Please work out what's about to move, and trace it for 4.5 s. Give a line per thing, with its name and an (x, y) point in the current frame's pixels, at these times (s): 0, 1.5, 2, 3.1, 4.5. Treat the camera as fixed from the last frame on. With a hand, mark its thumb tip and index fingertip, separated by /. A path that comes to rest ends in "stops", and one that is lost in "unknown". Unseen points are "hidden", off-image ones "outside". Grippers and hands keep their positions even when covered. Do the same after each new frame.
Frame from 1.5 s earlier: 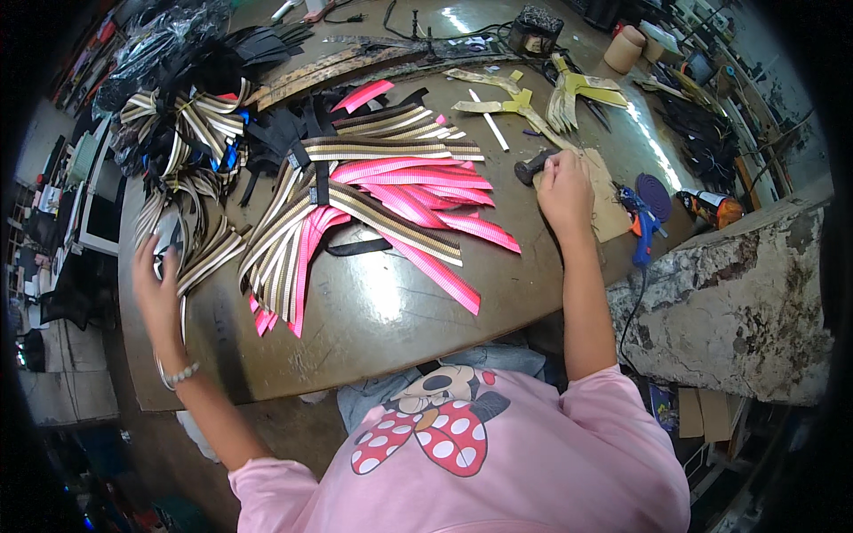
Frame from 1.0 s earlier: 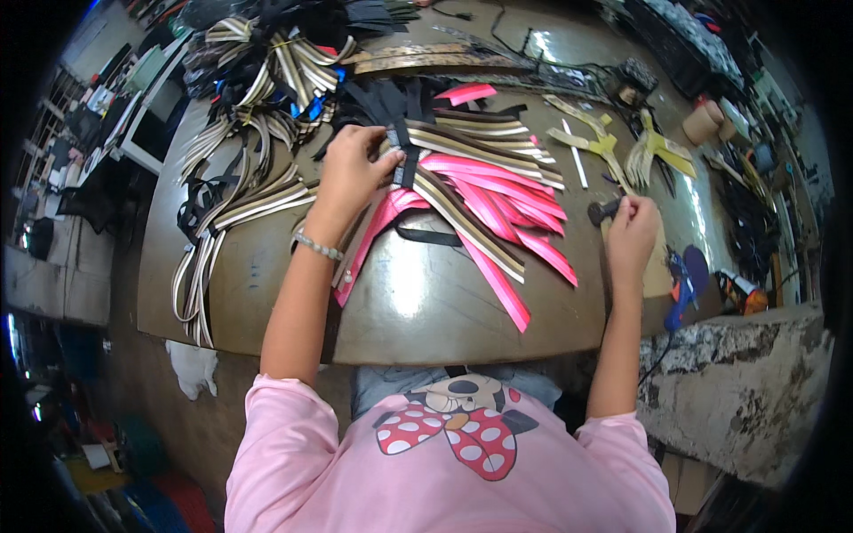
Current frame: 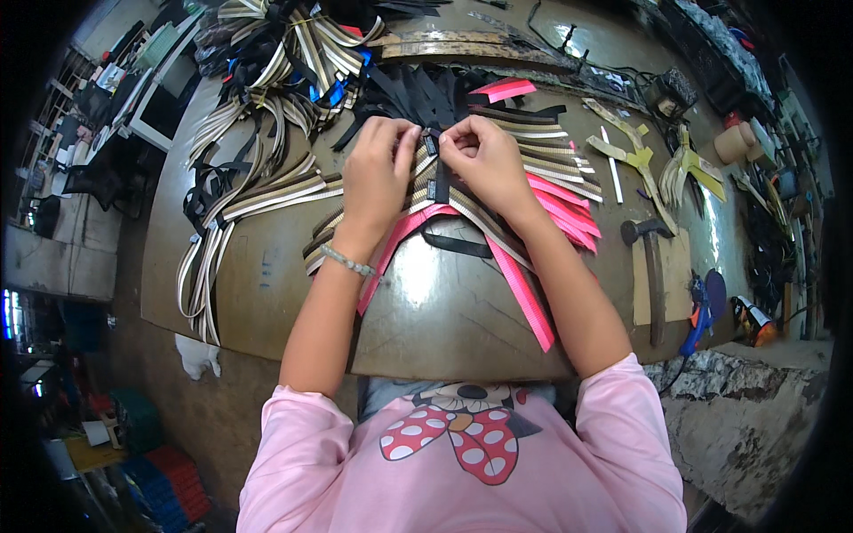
brown striped sandal strap: (431, 141) (422, 162) (415, 166) (418, 162) (429, 165)
left hand: (407, 131)/(401, 131) (415, 162)/(409, 162) (406, 168)/(402, 170) (404, 163)/(396, 150) (388, 164)/(395, 183)
right hand: (440, 140)/(448, 142) (431, 157)/(437, 155) (422, 172)/(432, 170) (430, 137)/(433, 140) (464, 113)/(457, 122)

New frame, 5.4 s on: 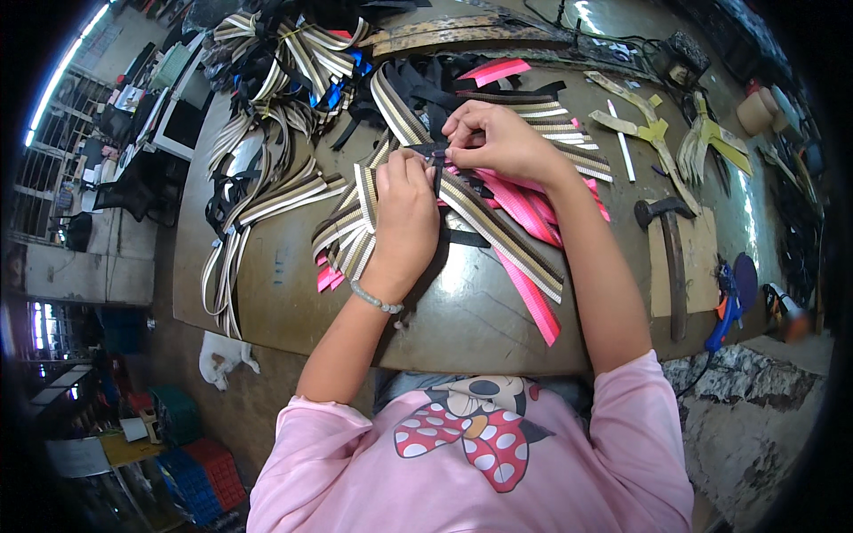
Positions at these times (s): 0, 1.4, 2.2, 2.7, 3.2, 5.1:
brown striped sandal strap: (431, 157) (387, 145) (254, 193) stops
left hand: (431, 172)/(423, 165) (384, 142)/(403, 109) (174, 145)/(178, 140) (375, 163)/(372, 136) (420, 201)/(409, 156) unknown
right hand: (451, 160)/(461, 156) (435, 118)/(438, 119) (523, 73)/(521, 76) (512, 61)/(513, 68) (497, 45)/(498, 54) (706, 149)/(698, 139)

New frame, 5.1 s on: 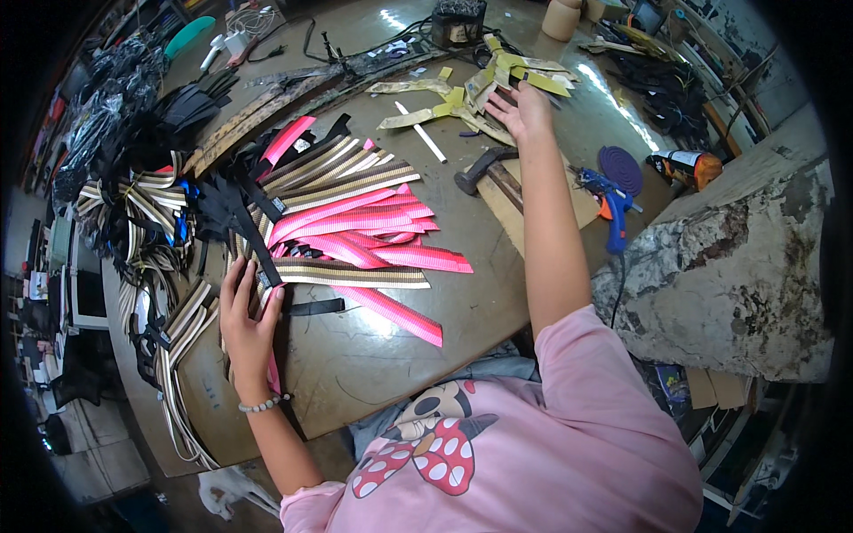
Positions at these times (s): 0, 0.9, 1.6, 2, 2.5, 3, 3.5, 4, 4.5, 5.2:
brown striped sandal strap: (269, 276) (269, 276) (269, 276) (269, 276) (269, 276) (269, 276) (269, 276) (276, 253) (269, 238) (265, 254)
right hand: (517, 82)/(507, 79) (496, 72)/(496, 73) (478, 76)/(478, 77) (479, 76)/(482, 78) (532, 66)/(523, 64) (443, 95)/(446, 98) (486, 89)/(489, 92) (509, 140)/(512, 133) (295, 187)/(297, 188) (271, 229)/(277, 225)

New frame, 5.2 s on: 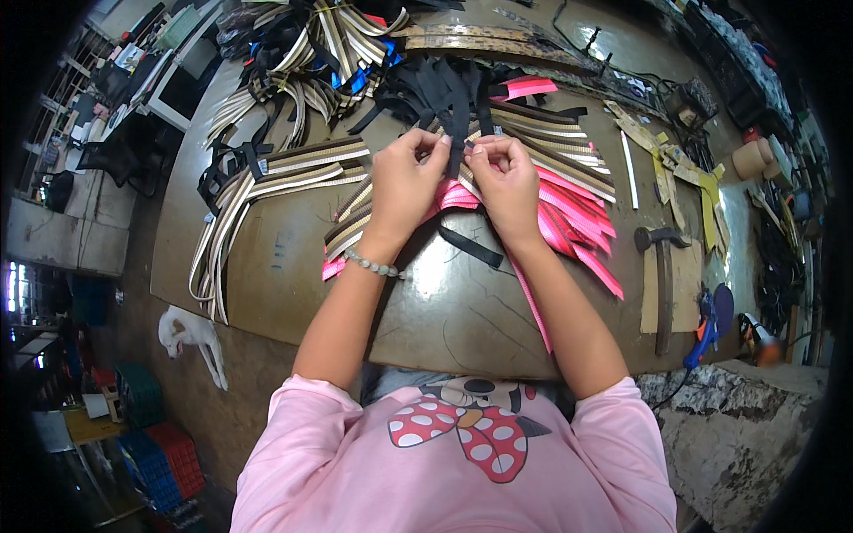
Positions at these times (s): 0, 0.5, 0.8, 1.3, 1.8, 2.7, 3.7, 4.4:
brown striped sandal strap: (453, 165) (443, 164) (439, 164) (447, 170) (442, 167) (436, 170) (278, 77) (240, 172)
brown striped sandal strap: (492, 129) (492, 129) (492, 129) (492, 129) (492, 129) (492, 129) (492, 129) (459, 136)
left hand: (450, 143)/(440, 146) (436, 140)/(428, 147) (414, 130)/(418, 143) (445, 177)/(438, 156) (430, 166)/(430, 173) (421, 174)/(420, 177) (249, 79)/(249, 64) (469, 162)/(458, 135)
right hand: (471, 148)/(475, 149) (453, 154)/(462, 155) (448, 147)/(457, 151) (490, 126)/(484, 131) (462, 154)/(460, 152) (441, 175)/(448, 174) (565, 126)/(552, 124) (530, 129)/(523, 128)

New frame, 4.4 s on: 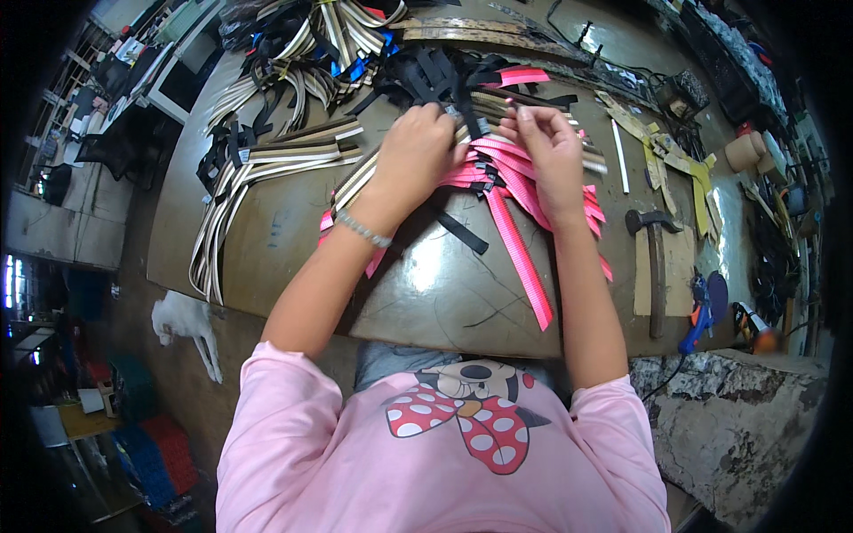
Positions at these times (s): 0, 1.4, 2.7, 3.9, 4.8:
brown striped sandal strap: (453, 120) (443, 128) (444, 163) (421, 154) (420, 155)
left hand: (463, 145)/(452, 120) (439, 117)/(434, 126) (417, 130)/(410, 131) (407, 145)/(410, 138) (406, 147)/(406, 137)
right hand: (521, 113)/(515, 112) (460, 121)/(472, 121) (462, 103)/(458, 110) (431, 131)/(440, 124) (430, 131)/(437, 126)

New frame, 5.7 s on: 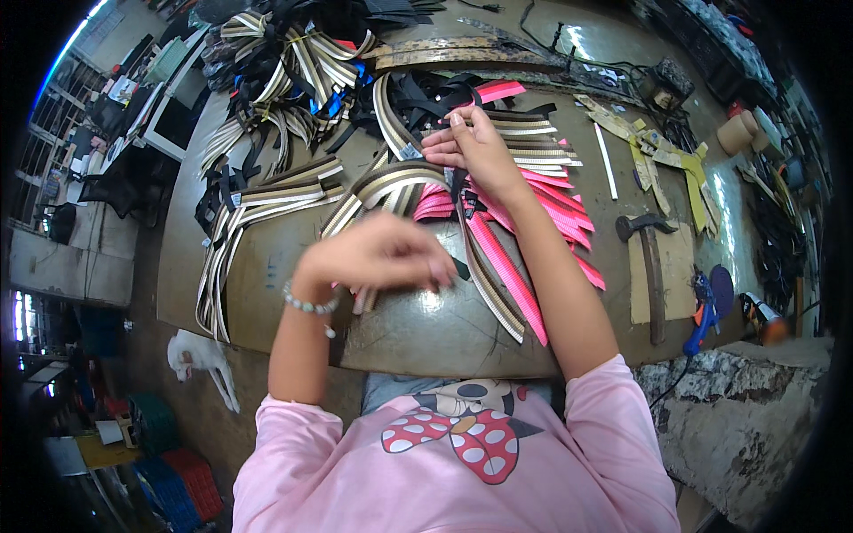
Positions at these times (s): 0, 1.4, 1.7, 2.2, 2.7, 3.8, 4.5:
brown striped sandal strap: (450, 177) (474, 126) (221, 198) stops
brown striped sandal strap: (411, 152) (411, 152) (411, 152) (437, 146) (426, 151) (427, 139) (403, 168)
left hand: (432, 262)/(441, 260) (443, 143)/(438, 140) (402, 157)/(395, 153) (435, 139)/(418, 139) (417, 136)/(408, 134) (403, 148)/(407, 133) (391, 159)/(391, 166)
right hand: (451, 113)/(442, 120) (516, 55)/(504, 54) (461, 95)/(458, 102) (458, 122)/(456, 128) (442, 133)/(449, 136) (489, 94)/(481, 101) (410, 149)/(417, 148)

